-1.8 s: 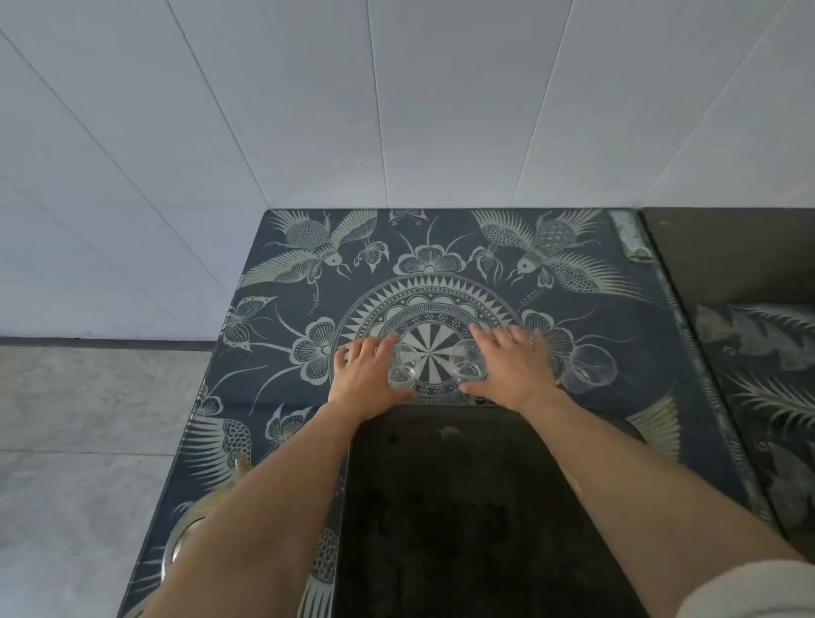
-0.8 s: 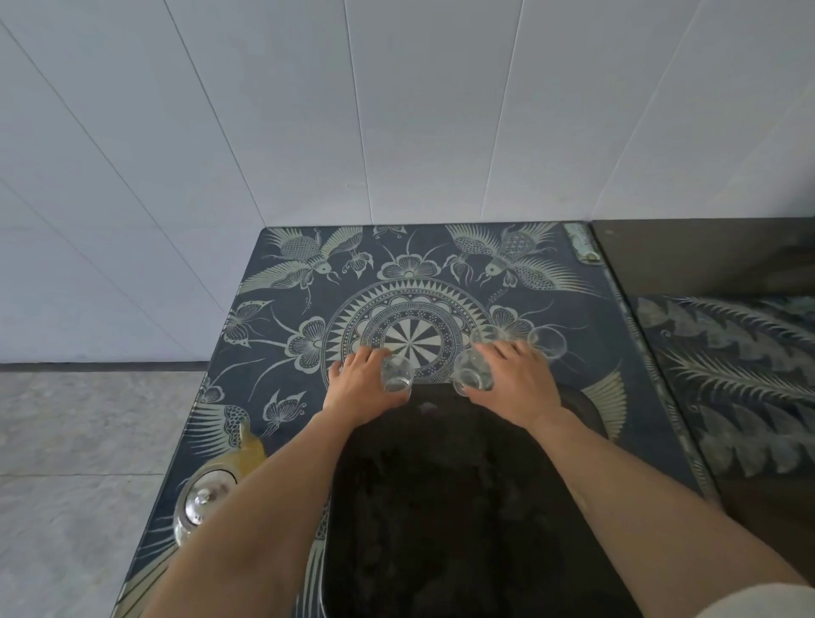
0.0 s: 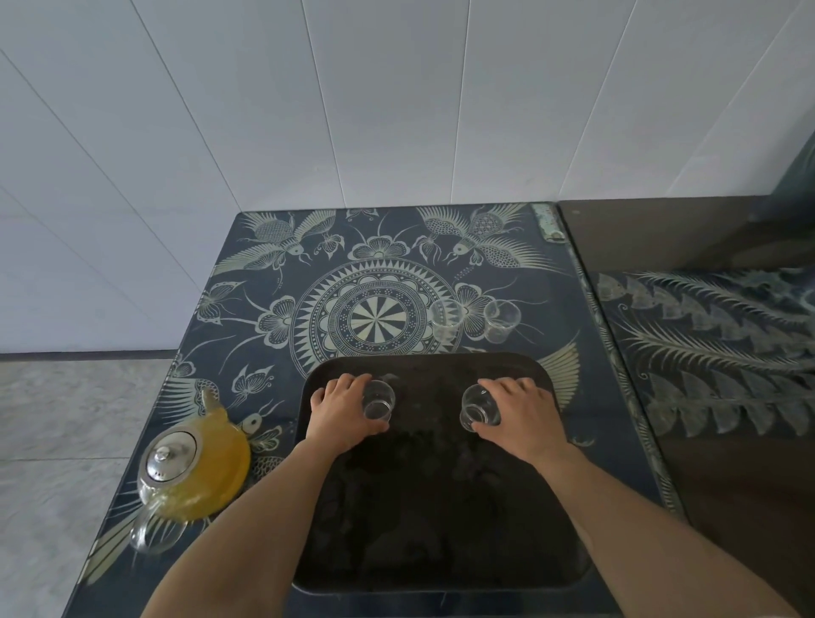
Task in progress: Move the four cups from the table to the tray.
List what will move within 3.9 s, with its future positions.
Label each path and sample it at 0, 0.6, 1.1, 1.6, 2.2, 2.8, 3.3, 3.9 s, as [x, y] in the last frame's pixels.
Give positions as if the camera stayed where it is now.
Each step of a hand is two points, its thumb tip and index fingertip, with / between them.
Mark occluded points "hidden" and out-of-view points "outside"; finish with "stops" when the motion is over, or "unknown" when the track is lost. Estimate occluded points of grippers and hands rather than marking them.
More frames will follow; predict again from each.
clear plastic cup: [446, 321] [446, 321] [446, 321] [448, 318] [442, 323] [435, 372] [414, 426] [385, 474]
clear plastic cup: [499, 320] [499, 320] [499, 320] [501, 315] [504, 312] [517, 376] [510, 432] [474, 480]
left hand: [389, 423]/[369, 372] [415, 390]/[389, 333] [446, 350]/[423, 299] [460, 331]/[441, 297] [456, 336]/[434, 299] [448, 391]/[426, 341] [426, 455]/[403, 401] [394, 509]/[376, 449]
right hand: [472, 422]/[480, 377] [477, 378]/[494, 337] [493, 336]/[510, 295] [488, 325]/[501, 293] [492, 327]/[505, 290] [502, 394]/[520, 347] [496, 450]/[518, 401] [458, 497]/[478, 442]

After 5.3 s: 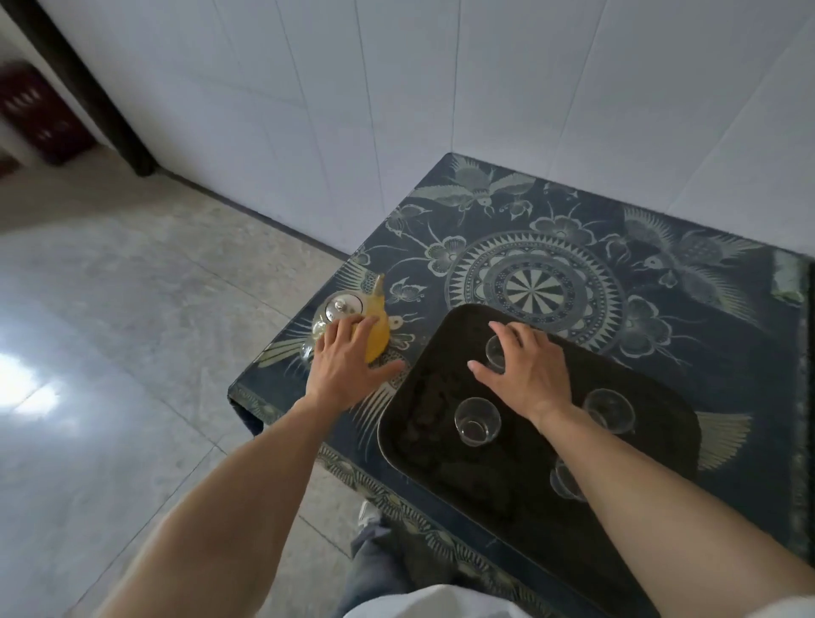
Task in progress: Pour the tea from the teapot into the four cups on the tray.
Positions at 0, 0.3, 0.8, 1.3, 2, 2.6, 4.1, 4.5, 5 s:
glass teapot with metal lid: [353, 325] [353, 325] [354, 330] [355, 332] [357, 323] [402, 333] [390, 427] stops
left hand: [398, 362]/[370, 315] [337, 348]/[315, 319] [329, 335]/[318, 357] [333, 334]/[318, 352] [327, 316]/[302, 328] [364, 323]/[339, 340] [368, 416]/[336, 427] [372, 413]/[343, 427] [374, 410]/[349, 425]
right hand: [466, 359]/[492, 322] [401, 337]/[427, 303] [368, 290]/[394, 295] [361, 283]/[376, 300] [383, 290]/[387, 300] [434, 316]/[441, 316] [425, 413]/[435, 413] [425, 414]/[427, 419] [427, 416]/[423, 421]

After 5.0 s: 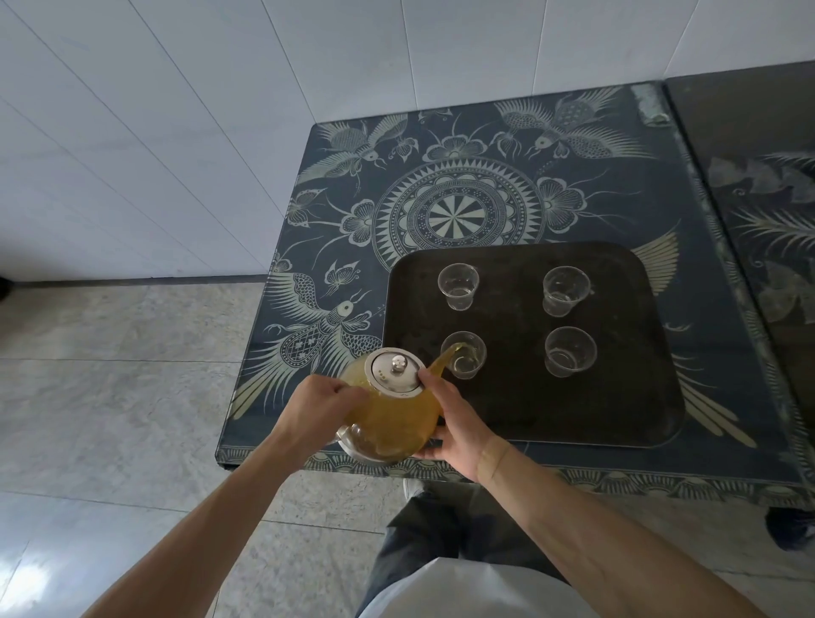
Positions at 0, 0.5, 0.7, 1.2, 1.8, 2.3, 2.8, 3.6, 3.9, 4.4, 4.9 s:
glass teapot with metal lid: [388, 405] [384, 412] [382, 416] [383, 418] [383, 419] [381, 419] [376, 415] [370, 418] [370, 416] [374, 413] [378, 413]
left hand: [366, 394]/[350, 421] [362, 400]/[348, 423] [360, 402]/[345, 429] [360, 404]/[344, 427] [362, 406]/[349, 430] [361, 407]/[345, 433] [355, 402]/[340, 427] [347, 410]/[328, 434] [348, 406]/[331, 435] [352, 401]/[328, 430] [356, 402]/[338, 430]
right hand: [418, 373]/[416, 381] [415, 377]/[412, 389] [412, 379]/[409, 391] [412, 383]/[410, 393] [412, 384]/[408, 393] [410, 383]/[408, 393] [408, 382]/[402, 388] [401, 384]/[395, 390] [401, 383]/[396, 389] [405, 381]/[398, 388] [408, 381]/[401, 387]

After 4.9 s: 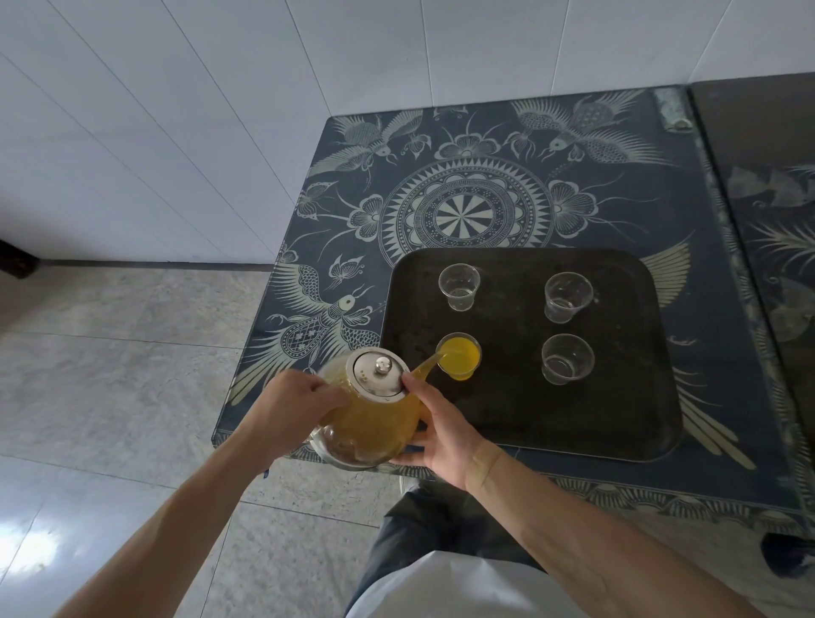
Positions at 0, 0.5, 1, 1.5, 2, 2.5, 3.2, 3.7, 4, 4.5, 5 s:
glass teapot with metal lid: [367, 409] [377, 406] [373, 371] [362, 311] [361, 283] [367, 281] [372, 280] [367, 280] [365, 279] [363, 276] [359, 273]
left hand: [344, 397]/[324, 424] [355, 396]/[338, 421] [347, 372]/[323, 402] [332, 304]/[313, 332] [339, 276]/[310, 295] [349, 270]/[320, 283] [358, 262]/[338, 276] [353, 261]/[335, 276] [352, 259]/[335, 274] [349, 257]/[331, 271] [345, 255]/[326, 270]
right hand: [397, 379]/[393, 385] [405, 376]/[409, 377] [399, 344]/[414, 338] [388, 287]/[400, 283] [384, 267]/[404, 271] [396, 268]/[407, 277] [403, 267]/[408, 279] [398, 268]/[403, 278] [396, 266]/[401, 276] [396, 265]/[400, 274] [391, 261]/[395, 272]

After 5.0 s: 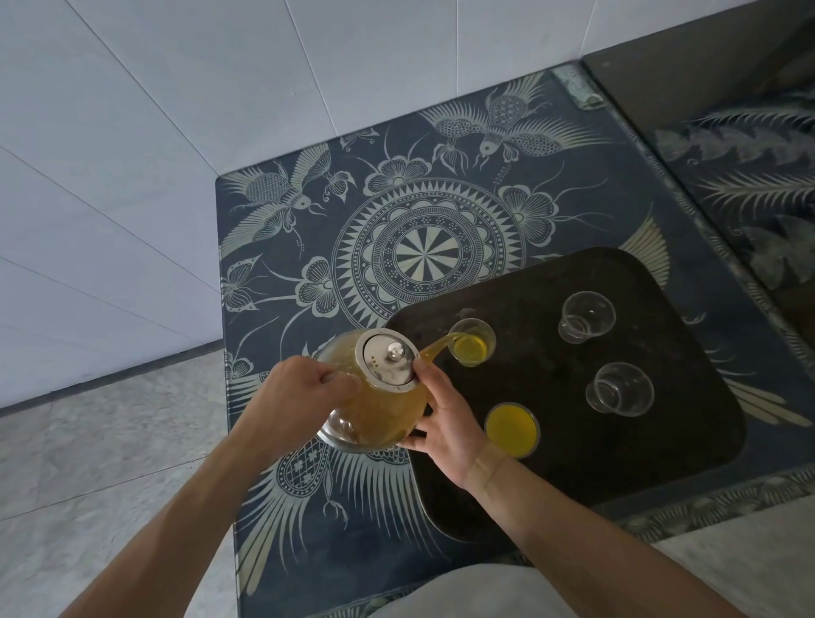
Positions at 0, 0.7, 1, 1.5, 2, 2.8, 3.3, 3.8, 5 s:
glass teapot with metal lid: [372, 390] [365, 392] [360, 393] [354, 395] [345, 396] [345, 402] [362, 400] [383, 395] [476, 363]
left hand: [352, 381]/[331, 405] [344, 379]/[316, 406] [339, 379]/[316, 407] [333, 377]/[306, 409] [326, 381]/[296, 415] [327, 386]/[303, 425] [346, 384]/[319, 417] [366, 380]/[350, 404] [448, 364]/[413, 408]
right hand: [412, 366]/[401, 360] [405, 363]/[394, 361] [402, 365]/[389, 362] [398, 367]/[384, 364] [389, 371]/[375, 369] [390, 376]/[378, 373] [407, 374]/[396, 371] [420, 369]/[416, 366] [517, 335]/[511, 314]

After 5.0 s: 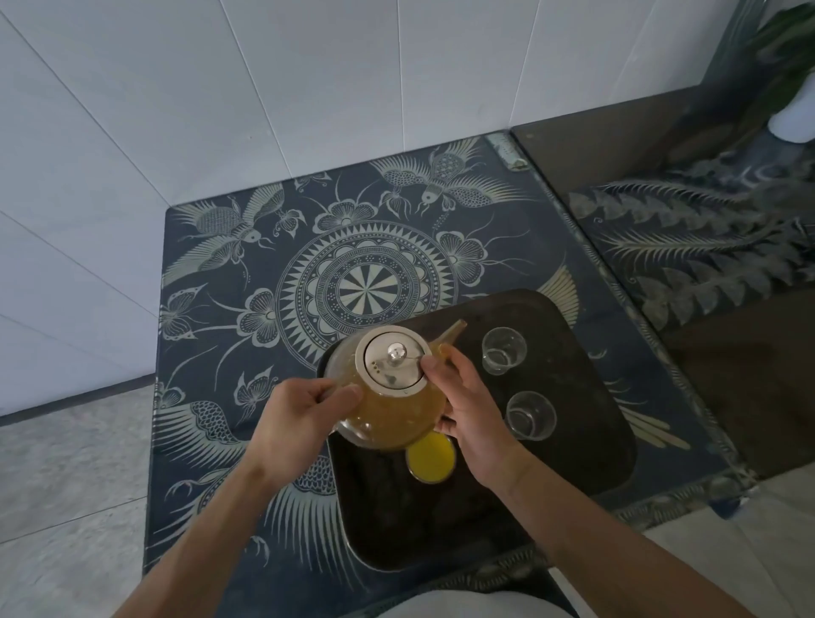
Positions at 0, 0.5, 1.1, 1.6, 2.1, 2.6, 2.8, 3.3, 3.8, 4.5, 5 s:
glass teapot with metal lid: [386, 387] [441, 388] [453, 386] [455, 384] [445, 389] [438, 396] stops
left hand: [358, 388]/[322, 428] [421, 381]/[390, 420] [444, 368]/[415, 401] [445, 365]/[421, 391] [436, 369]/[414, 401] [430, 378]/[407, 411] [429, 379]/[407, 412] [426, 380]/[405, 414] [428, 375]/[410, 406] [428, 379]/[404, 413] [431, 379]/[404, 412]
right hand: [421, 362]/[426, 345] [478, 358]/[464, 350] [492, 355]/[466, 356] [496, 352]/[466, 357] [482, 357]/[455, 362] [476, 364]/[446, 370] stops

